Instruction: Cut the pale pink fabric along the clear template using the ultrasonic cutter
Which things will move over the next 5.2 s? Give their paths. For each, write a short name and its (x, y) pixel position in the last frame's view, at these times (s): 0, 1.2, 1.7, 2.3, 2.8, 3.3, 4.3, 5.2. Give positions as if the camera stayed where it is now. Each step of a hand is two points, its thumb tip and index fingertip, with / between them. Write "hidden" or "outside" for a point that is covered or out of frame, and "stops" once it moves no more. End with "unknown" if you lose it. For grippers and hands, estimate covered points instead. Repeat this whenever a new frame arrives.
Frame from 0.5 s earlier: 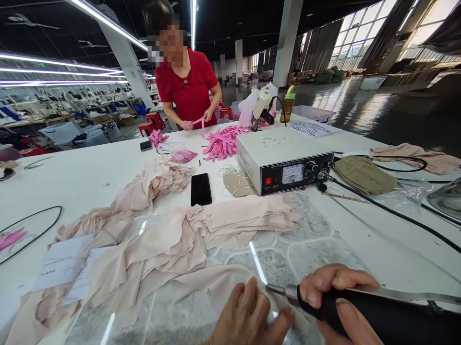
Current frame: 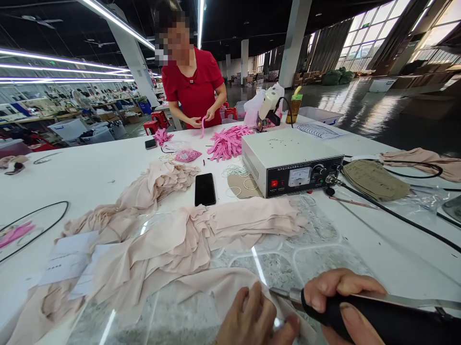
black handheld ultrasonic cutter: (385, 320) (388, 319) outside outside outside outside hidden hidden
pale pink fabric piece: (227, 287) (225, 290) (250, 322) (238, 329) outside outside outside outside
left hand: (298, 336)/(293, 310) (291, 331)/(292, 313) (239, 305)/(257, 298) (264, 317)/(275, 310) (271, 330)/(283, 319) (276, 328)/(286, 318) (286, 336)/(285, 336) outside/(281, 343)
right hand: (339, 294)/(347, 297) (369, 302)/(364, 300) (393, 322)/(392, 321) (379, 301)/(379, 295) outside outside outside outside

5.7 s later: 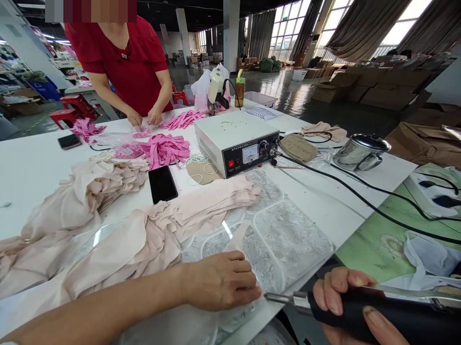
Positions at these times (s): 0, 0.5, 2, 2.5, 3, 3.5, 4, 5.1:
black handheld ultrasonic cutter: (393, 316) (395, 318) (389, 320) (399, 329) (426, 338) outside outside (409, 339)
pale pink fabric piece: (227, 318) (226, 318) (225, 318) (226, 317) (244, 309) (250, 307) (249, 305) (247, 309)
right hand: (371, 301)/(355, 288) (371, 302)/(356, 291) (367, 304)/(354, 300) (379, 314)/(361, 305) (369, 306)/(357, 300) (376, 315)/(363, 306) (374, 311)/(363, 308) (367, 311)/(357, 305)

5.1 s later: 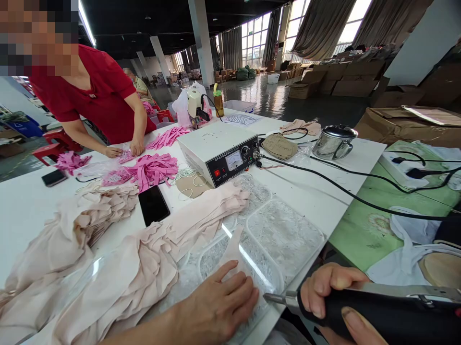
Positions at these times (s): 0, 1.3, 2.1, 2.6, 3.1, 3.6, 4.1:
black handheld ultrasonic cutter: (382, 315) (366, 307) (350, 295) (334, 290) (350, 296) (367, 304) (354, 297)
pale pink fabric piece: (249, 319) (251, 314) (248, 310) (245, 295) (248, 291) (249, 288) (249, 293)
left hand: (248, 303)/(259, 295) (249, 311)/(260, 293) (247, 309)/(258, 295) (245, 310)/(256, 298) (245, 308)/(257, 296) (251, 321)/(257, 296) (247, 318)/(256, 297)
right hand: (347, 296)/(338, 291) (347, 301)/(334, 292) (327, 288)/(323, 284) (318, 285)/(313, 282) unknown

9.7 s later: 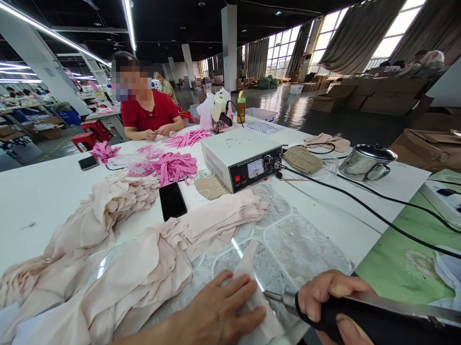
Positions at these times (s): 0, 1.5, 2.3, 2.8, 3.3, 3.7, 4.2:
black handheld ultrasonic cutter: (378, 321) (356, 273) (349, 267) (349, 268) (352, 270) (347, 268) (342, 266)
pale pink fabric piece: (257, 307) (240, 325) (229, 322) (223, 320) stops
left hand: (252, 328)/(264, 311) (235, 338)/(255, 328) (241, 300)/(251, 289) (243, 304)/(247, 284) (244, 307)/(248, 287) (244, 306)/(247, 287) (242, 304)/(249, 288)
right hand: (341, 298)/(337, 295) (305, 250)/(307, 248) (304, 248)/(304, 244) (305, 248)/(305, 242) (307, 251)/(304, 242) (303, 251)/(303, 242) (300, 246)/(302, 239)

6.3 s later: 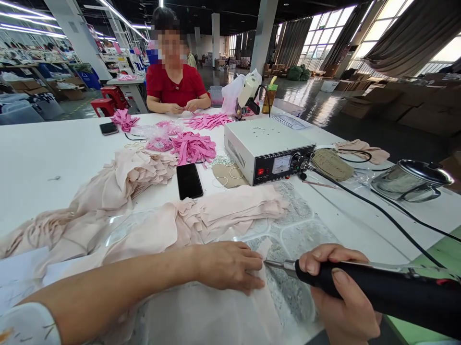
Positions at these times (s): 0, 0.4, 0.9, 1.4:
black handheld ultrasonic cutter: (382, 290) (382, 297) (385, 305) (387, 310)
right hand: (338, 267)/(337, 266) (343, 275)/(339, 270) (346, 277)/(341, 274) (345, 285)/(342, 285)

